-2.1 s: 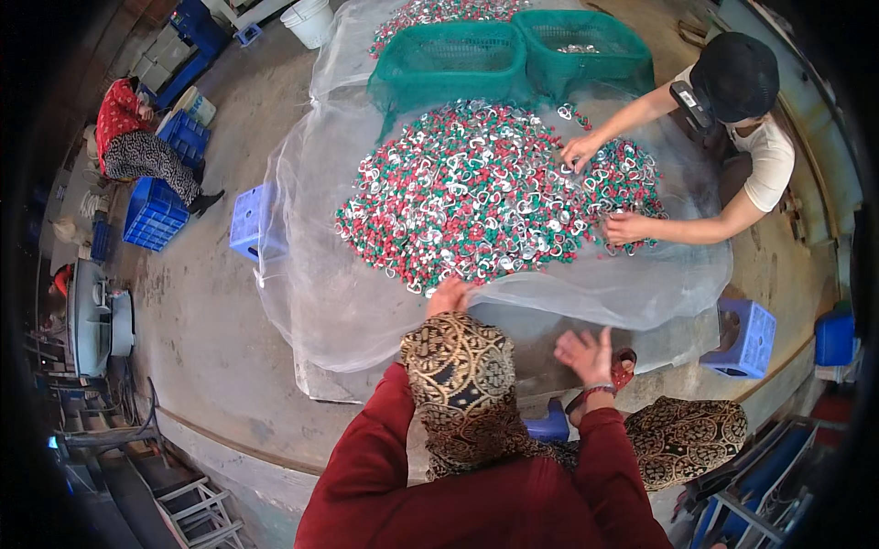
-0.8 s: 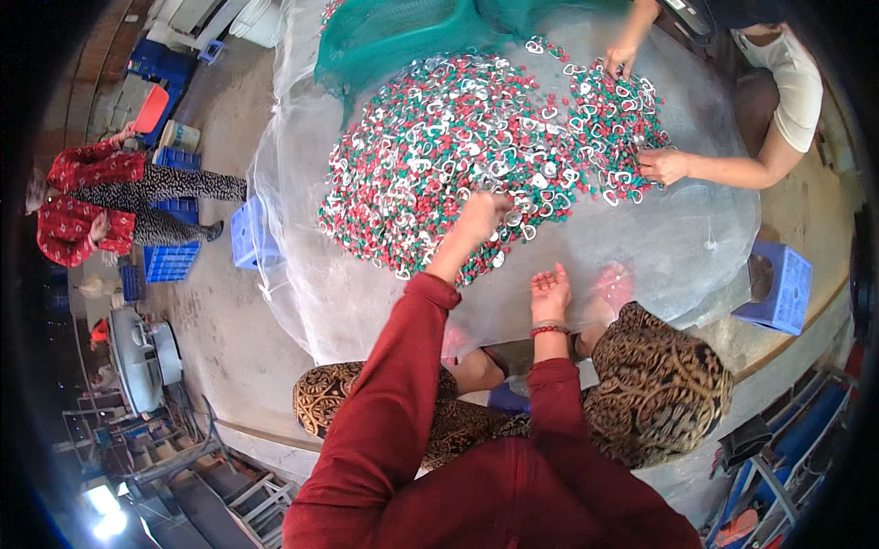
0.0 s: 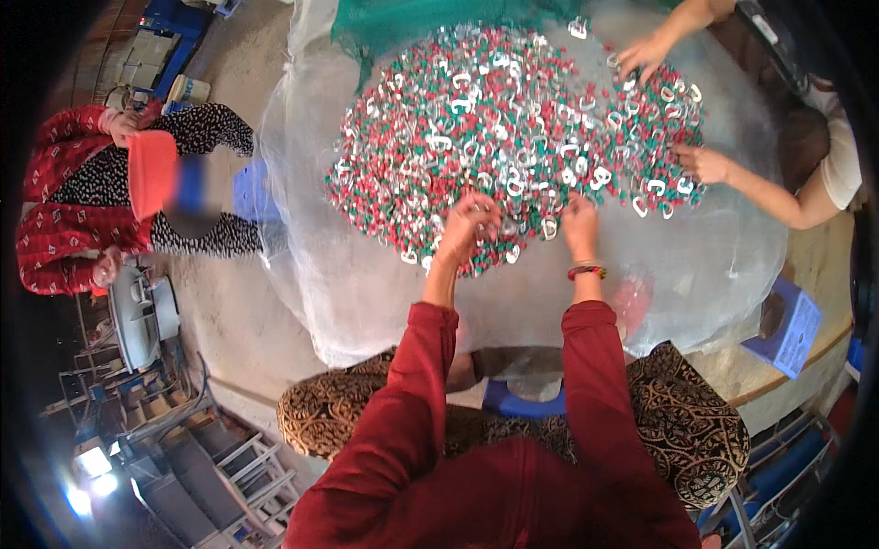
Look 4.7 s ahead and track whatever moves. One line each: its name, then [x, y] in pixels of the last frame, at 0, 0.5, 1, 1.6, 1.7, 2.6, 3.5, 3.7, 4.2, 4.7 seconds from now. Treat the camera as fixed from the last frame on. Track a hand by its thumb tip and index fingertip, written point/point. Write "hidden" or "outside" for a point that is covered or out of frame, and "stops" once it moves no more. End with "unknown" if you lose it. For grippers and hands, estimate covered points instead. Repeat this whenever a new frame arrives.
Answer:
handful of silver metal pieces: hidden hidden hidden [599, 210] [593, 178] [633, 172] [597, 226] [597, 226] [594, 225] [584, 254]
left hand: [490, 214]/[493, 206] [506, 239]/[500, 233] [438, 217]/[443, 207] [532, 241]/[522, 226] [529, 238]/[522, 226] [522, 240]/[519, 235] [588, 205]/[579, 191] [613, 209]/[605, 188] [510, 184]/[517, 157] [546, 172]/[541, 163]
right hand: [564, 208]/[567, 194] [541, 222]/[543, 216] [587, 207]/[583, 211] [598, 193]/[588, 187] [583, 182]/[583, 169] [647, 164]/[634, 158] [614, 201]/[588, 201] [616, 203]/[599, 196] [601, 200]/[585, 198] [588, 231]/[573, 237]

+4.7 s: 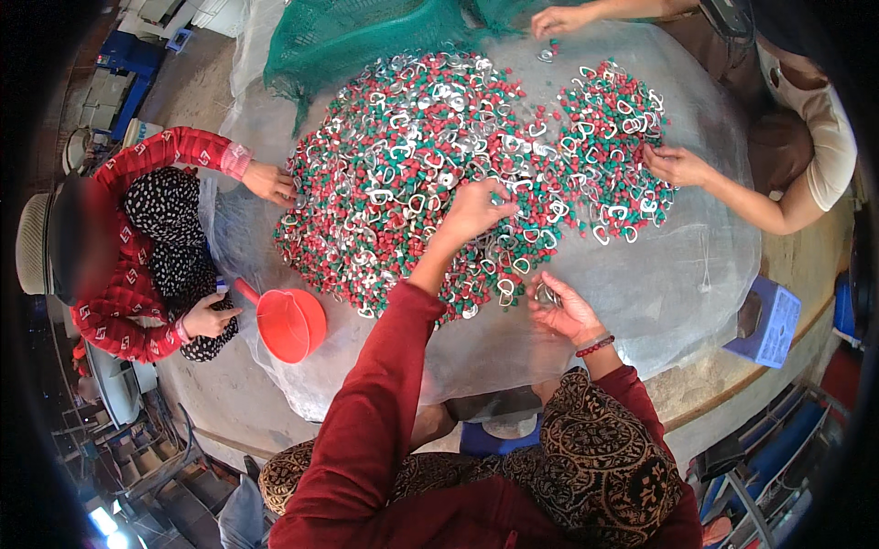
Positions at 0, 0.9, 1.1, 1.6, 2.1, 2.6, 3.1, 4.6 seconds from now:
handful of silver metal pieces: [548, 295] [555, 286] [558, 279] [578, 280] [575, 282] [584, 292] [592, 292] [564, 296]
left hand: [503, 211]/[497, 200] [492, 206]/[495, 202] [487, 215]/[478, 210] [581, 230]/[583, 209] [520, 228]/[524, 217] [540, 176]/[532, 167] [531, 190]/[536, 190] [483, 246]/[477, 238]
right hand: [551, 271]/[535, 278] [564, 267]/[545, 262] [569, 262]/[549, 255] [585, 253]/[573, 256] [577, 276]/[568, 261] [589, 280]/[577, 270] [596, 280]/[590, 271] [574, 271]/[555, 257]

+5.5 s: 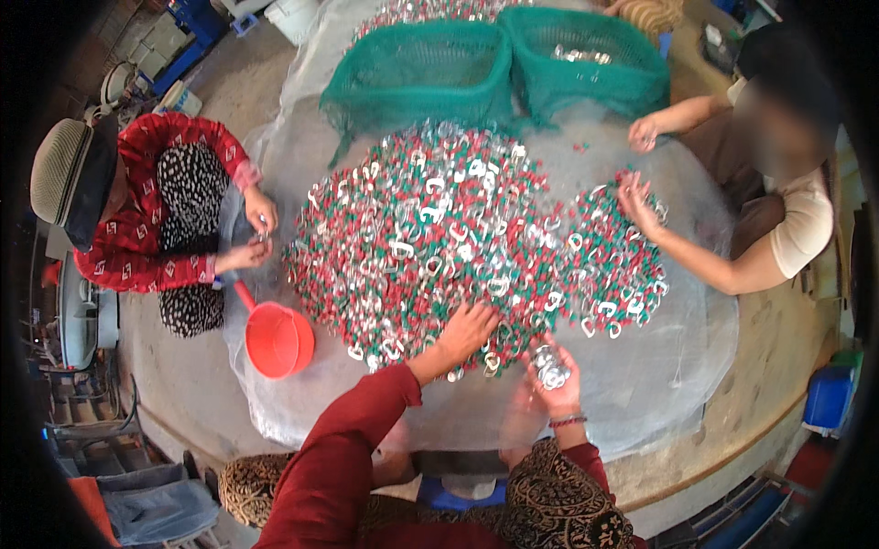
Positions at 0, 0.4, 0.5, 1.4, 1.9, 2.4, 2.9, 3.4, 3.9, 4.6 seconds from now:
handful of silver metal pieces: [551, 368] [543, 355] [536, 351] hidden hidden hidden hidden hidden hidden hidden
handful of silver metal rings and discs: hidden hidden hidden hidden hidden hidden hidden hidden [356, 344] [387, 349]
left hand: [485, 329]/[490, 318] [517, 324]/[512, 312] [533, 329]/[529, 313] [463, 358]/[462, 348] [503, 334]/[509, 325] [442, 337]/[448, 327] [420, 357]/[412, 359] [374, 344]/[381, 353] [349, 320]/[355, 335] [387, 335]/[391, 331]
right hand: [562, 348]/[548, 336] [556, 337]/[543, 329] [548, 325]/[535, 318] [567, 278]/[556, 264] [533, 339]/[531, 324] [531, 336]/[530, 328] [519, 311]/[494, 289] [484, 365]/[478, 357] [444, 344]/[441, 337] [478, 356]/[478, 350]

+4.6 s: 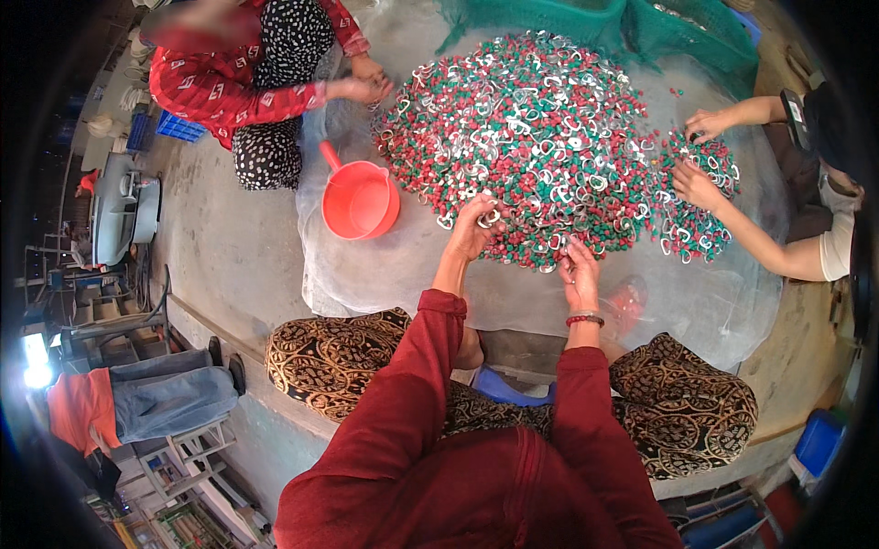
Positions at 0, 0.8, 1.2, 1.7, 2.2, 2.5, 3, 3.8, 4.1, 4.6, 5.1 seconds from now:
handful of silver metal rings and discs: [489, 217] [514, 222] [594, 278] [576, 264] [575, 271] [581, 266] [594, 267] [597, 263] [612, 267] [632, 269] [591, 266]
left hand: [492, 203]/[497, 200] [522, 197]/[533, 206] [541, 252]/[538, 247] [571, 226]/[562, 211] [513, 226]/[500, 227] [489, 206]/[491, 203] [508, 231]/[501, 227] [493, 229]/[486, 215] [518, 240]/[507, 225] [453, 229]/[439, 219] [497, 214]/[493, 203]
right hand: [571, 246]/[570, 240] [602, 249]/[597, 235] [603, 264]/[602, 248] [592, 247]/[576, 237] [594, 245]/[571, 245] [598, 243]/[580, 234] [605, 253]/[592, 234] [616, 245]/[601, 234] [631, 249]/[619, 234] [653, 259]/[644, 239] [609, 246]/[595, 237]

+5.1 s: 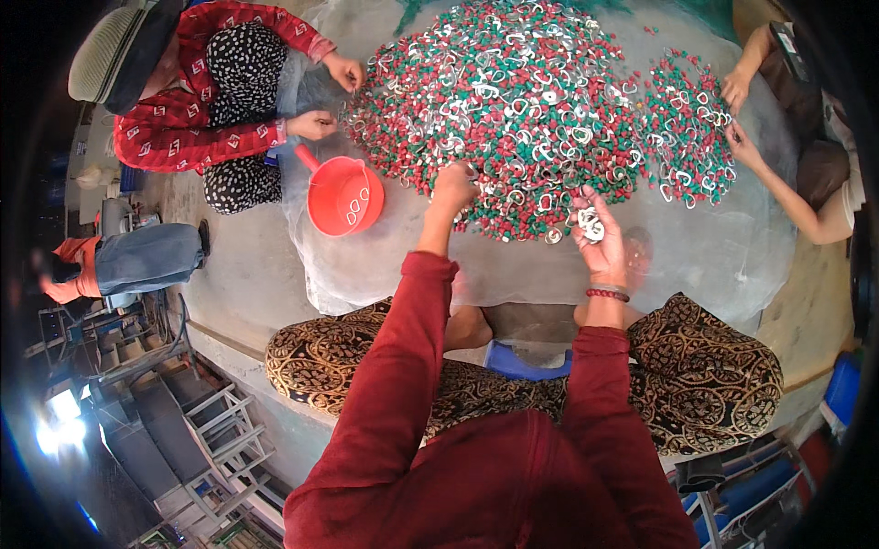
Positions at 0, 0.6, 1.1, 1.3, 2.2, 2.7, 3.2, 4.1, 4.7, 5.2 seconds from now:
handful of silver metal rings and discs: [591, 225] [618, 229] [619, 230] [615, 227] [585, 223] [610, 232] [609, 227] [594, 220] [562, 219] hidden
left hand: [484, 185]/[478, 174] [528, 235]/[536, 216] [488, 179]/[496, 172] [516, 198]/[520, 188] [551, 189]/[548, 176] [498, 220]/[493, 203] [515, 209]/[513, 194] [577, 183]/[574, 168] [494, 213]/[491, 191] [464, 226]/[457, 219]
right hand: [606, 201]/[590, 194] [632, 205]/[620, 203] [631, 206]/[622, 205] [628, 202]/[618, 201] [614, 201]/[588, 196] [606, 207]/[601, 200] [629, 205]/[614, 201] [618, 200]/[599, 192] [581, 197]/[573, 196] outside

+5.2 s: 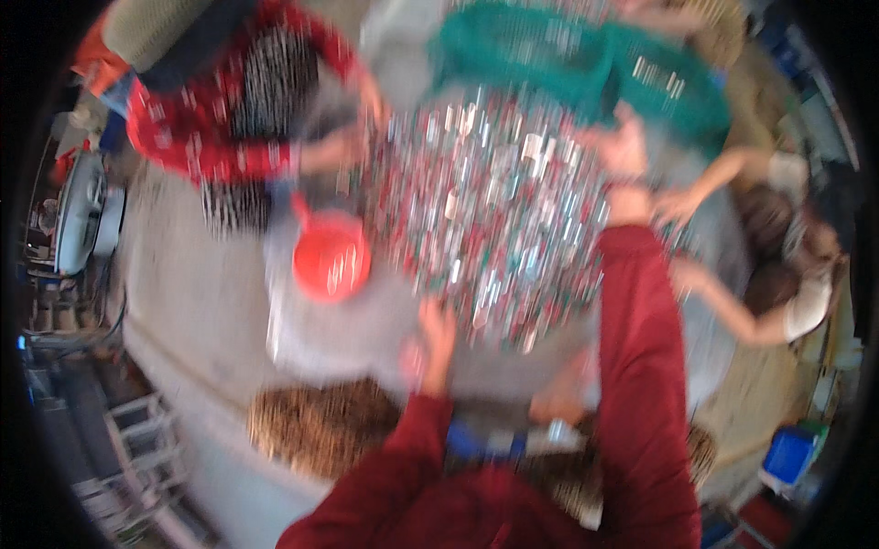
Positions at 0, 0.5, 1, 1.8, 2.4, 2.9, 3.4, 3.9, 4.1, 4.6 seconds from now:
handful of silver metal pieces: hidden hidden hidden hidden [459, 270] [453, 271] [447, 271] [551, 317] [548, 334] [542, 332]
left hand: [447, 306]/[441, 297] [492, 312]/[491, 295] [487, 297]/[492, 282] [508, 301]/[502, 289] [436, 244]/[468, 249] [476, 279]/[468, 265] [446, 256]/[454, 249] [480, 264]/[465, 266] [468, 284]/[463, 282] [444, 293]/[435, 279]
right hand: [619, 104]/[596, 100] [575, 307]/[576, 298] [561, 317]/[569, 303] [550, 318]/[564, 305] [567, 312]/[562, 306] [531, 335]/[542, 322] [549, 313]/[551, 306] [570, 305]/[555, 300] [565, 312]/[546, 307] [550, 316]/[539, 307]

